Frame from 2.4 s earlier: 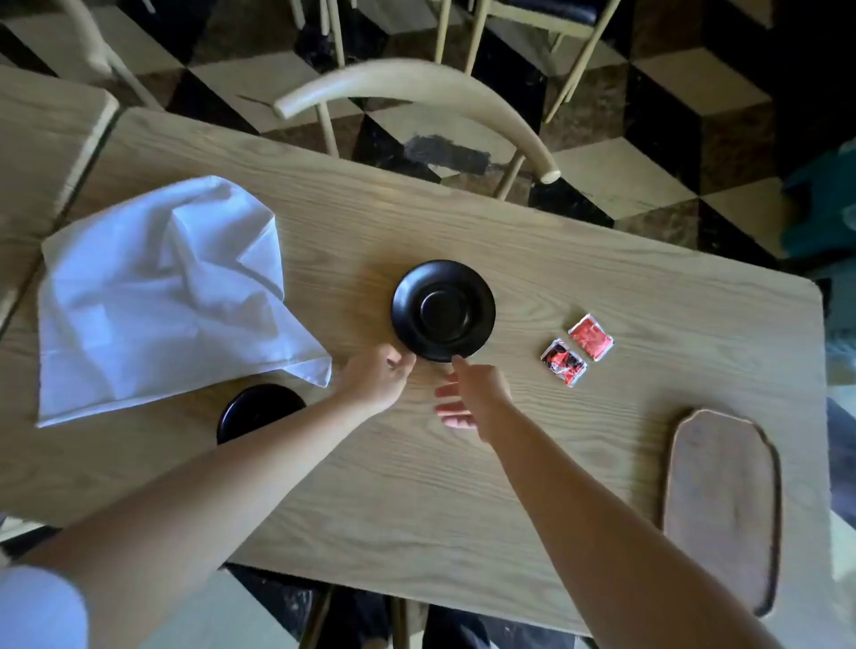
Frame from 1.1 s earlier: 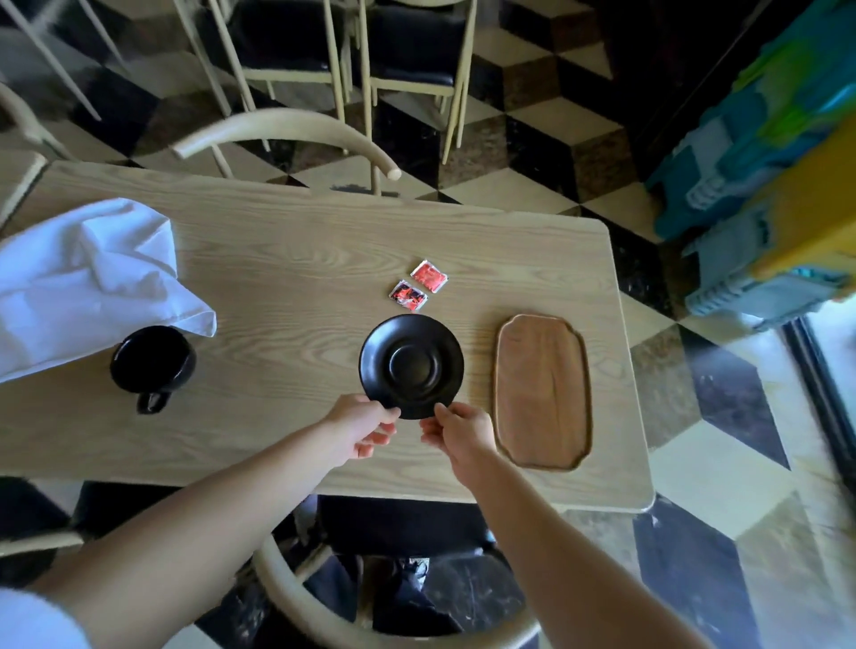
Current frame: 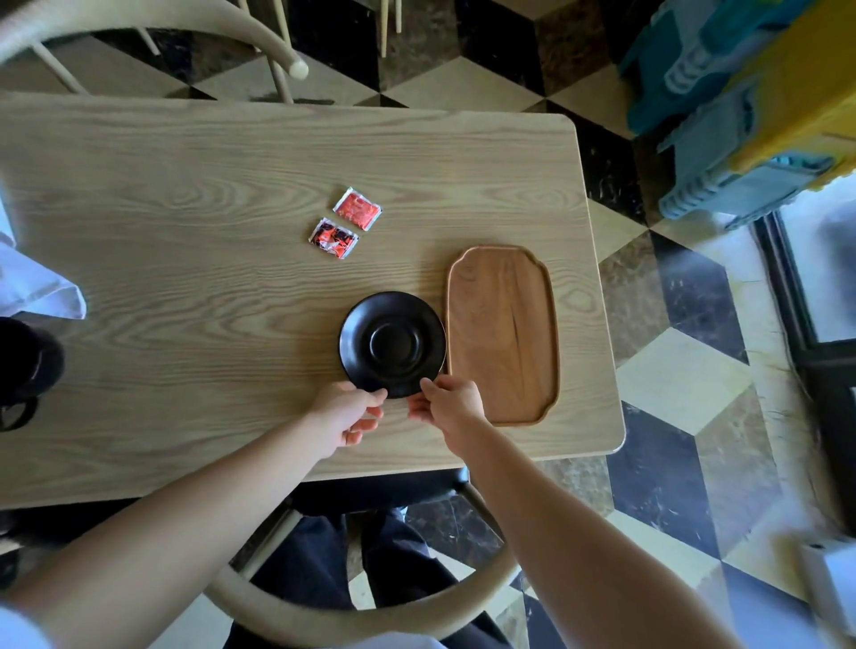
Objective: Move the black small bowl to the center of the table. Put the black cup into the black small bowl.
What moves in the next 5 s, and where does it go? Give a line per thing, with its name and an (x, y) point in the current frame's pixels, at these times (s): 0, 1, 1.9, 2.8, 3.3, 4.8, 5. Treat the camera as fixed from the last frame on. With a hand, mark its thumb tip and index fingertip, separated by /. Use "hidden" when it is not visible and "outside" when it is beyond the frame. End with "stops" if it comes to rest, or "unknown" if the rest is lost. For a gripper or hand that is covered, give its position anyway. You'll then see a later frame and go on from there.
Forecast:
black cup: (5, 361) (5, 361) (18, 360) (105, 351) (329, 320) (392, 340) (393, 339)
left hand: (388, 397)/(378, 403) (177, 448)/(177, 465) outside (95, 418)/(49, 344) (308, 384)/(279, 303) (385, 384)/(353, 323) (384, 383)/(353, 319)
right hand: (424, 384)/(417, 396) (257, 411)/(251, 424) (51, 401)/(61, 349) (103, 412)/(116, 327) (334, 399)/(358, 304) (398, 385)/(415, 317) (399, 388)/(423, 314)

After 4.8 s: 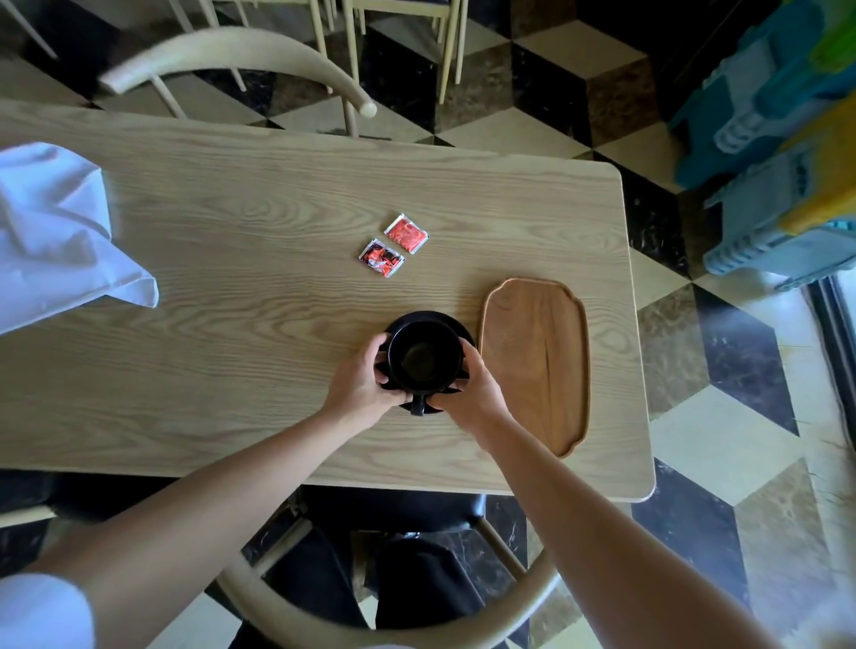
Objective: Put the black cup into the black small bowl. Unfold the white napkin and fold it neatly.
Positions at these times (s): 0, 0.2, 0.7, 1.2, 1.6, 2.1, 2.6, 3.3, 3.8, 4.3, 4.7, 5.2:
white cloth napkin: (56, 238) (56, 238) (56, 238) (56, 238) (56, 238) (33, 259) (38, 269) (103, 282) (81, 219) (46, 176) (171, 350) (193, 380)
left hand: (415, 397)/(391, 336) (414, 396)/(391, 332) (331, 354)/(324, 316) (62, 358)/(68, 357) outside outside outside outside outside outside outside outside
right hand: (427, 401)/(450, 337) (427, 403)/(457, 335) (442, 355)/(439, 329) (164, 357)/(155, 351) (122, 325)/(134, 302) (137, 295)/(140, 289) (186, 263)/(168, 259) (262, 75)/(223, 74) outside/(227, 24) (276, 77)/(257, 64) (366, 377)/(360, 385) (344, 355)/(345, 363)

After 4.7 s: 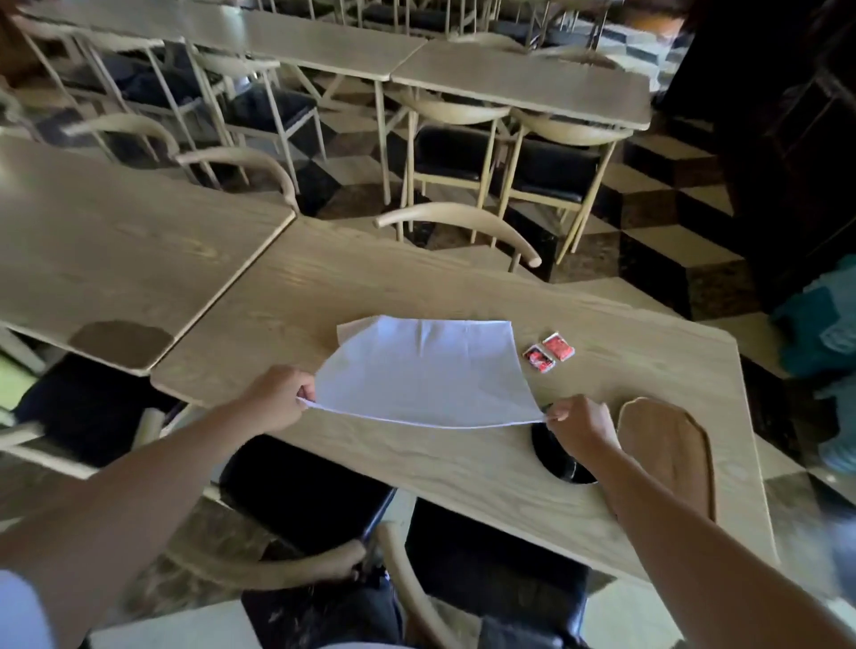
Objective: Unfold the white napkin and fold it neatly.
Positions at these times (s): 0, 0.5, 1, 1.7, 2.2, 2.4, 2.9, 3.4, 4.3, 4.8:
white cloth napkin: (425, 375) (415, 397) (415, 385) (415, 382) (415, 374) (415, 372) (415, 382) stops
left hand: (297, 406)/(306, 407) (306, 399)/(309, 399) (320, 364)/(318, 358) (323, 355)/(321, 354) (331, 353)/(317, 346) (375, 385)/(364, 361) (357, 420)/(352, 380) (356, 470)/(363, 425) (338, 415)/(333, 414) (404, 368)/(439, 362)
right hand: (557, 423)/(549, 428) (527, 410)/(526, 416) (519, 365)/(517, 371) (509, 351)/(509, 359) (503, 355)/(521, 347) (437, 373)/(458, 351) (467, 410)/(484, 385) (388, 467)/(407, 429) (471, 427)/(502, 412) (415, 427)/(445, 423)

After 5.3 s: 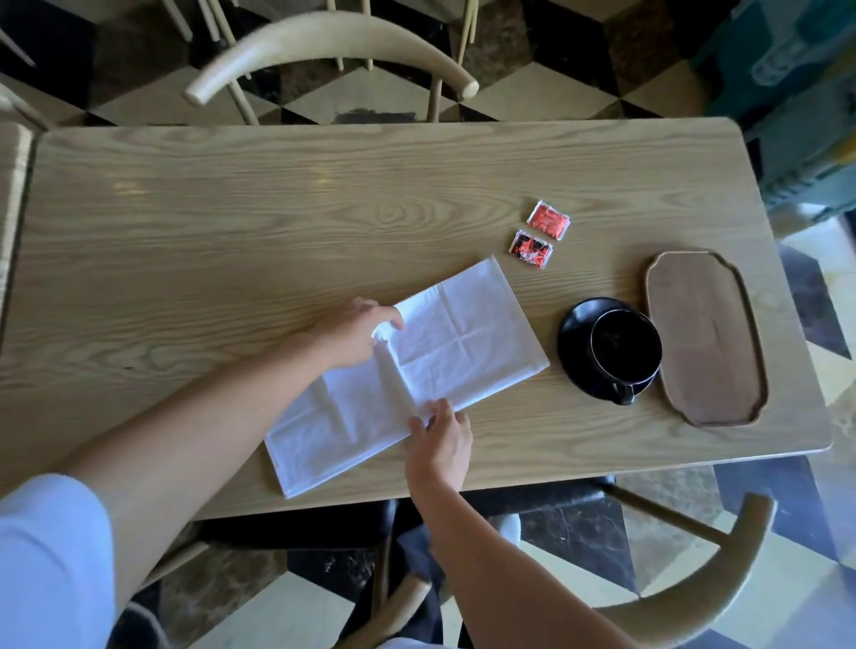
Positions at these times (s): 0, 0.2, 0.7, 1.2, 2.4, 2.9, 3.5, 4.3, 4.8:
white cloth napkin: (399, 375) (402, 375) (397, 362) (445, 375) (416, 403) (412, 390) stops
left hand: (376, 339)/(400, 326) (373, 339)/(393, 327) (347, 341)/(349, 328) (342, 337)/(340, 325) (333, 392)/(349, 384) (356, 422)/(335, 410) (359, 409)/(345, 402) (402, 375)/(398, 335) (397, 380)/(385, 332)
right hand: (419, 418)/(423, 409) (431, 419)/(423, 410) (472, 373)/(466, 365) (546, 334)/(543, 332) (499, 379)/(485, 376) (481, 420)/(471, 406) (467, 413)/(479, 408) (411, 371)/(412, 330) (421, 382)/(447, 340)

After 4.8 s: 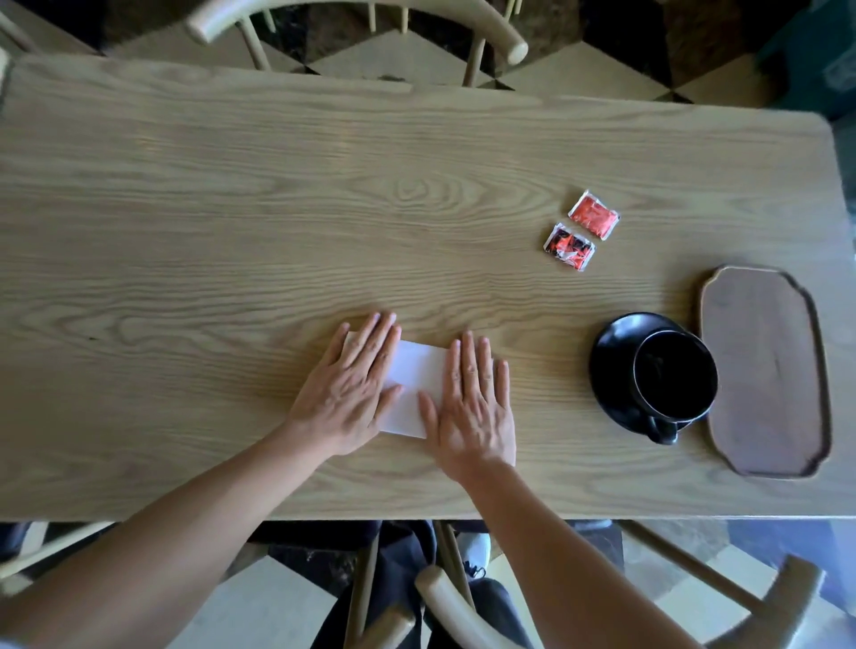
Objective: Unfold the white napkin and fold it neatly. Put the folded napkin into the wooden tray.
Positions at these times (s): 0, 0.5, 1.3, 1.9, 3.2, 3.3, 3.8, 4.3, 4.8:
white cloth napkin: (417, 389) (417, 389) (474, 494) (735, 639) (797, 518) (794, 516) (835, 447) (801, 358) (747, 310)
left hand: (399, 385)/(391, 328) (383, 390)/(374, 336) (467, 499)/(472, 481) outside/(717, 601) (835, 475)/(804, 514) (850, 455)/(773, 485) outside/(790, 408) (816, 315)/(771, 333) (757, 290)/(737, 302)
right hand: (427, 390)/(461, 344) (443, 398)/(470, 347) (538, 412)/(548, 383) outside/(838, 610) outside outside outside outside (817, 304)/(797, 308)

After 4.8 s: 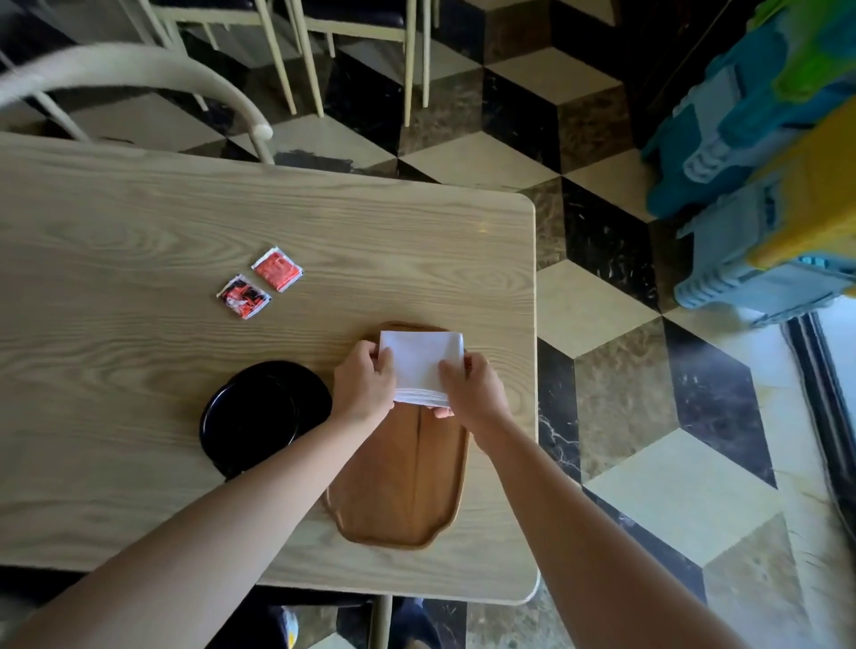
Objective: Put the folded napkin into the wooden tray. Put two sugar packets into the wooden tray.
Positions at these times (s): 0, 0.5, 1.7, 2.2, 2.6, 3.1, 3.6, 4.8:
red and black sugar packet: (243, 296) (243, 296) (237, 307) (112, 320) outside outside outside (372, 506)
red sugar packet: (277, 269) (277, 269) (269, 279) (106, 286) outside outside outside (440, 504)
left hand: (386, 345)/(384, 357) (381, 356)/(370, 353) (238, 302)/(215, 297) (109, 311)/(142, 307) outside outside outside (359, 516)/(371, 488)
right hand: (447, 363)/(448, 366) (436, 370)/(450, 364) (266, 284)/(286, 275) (158, 291)/(78, 276) outside outside outside (445, 526)/(450, 489)

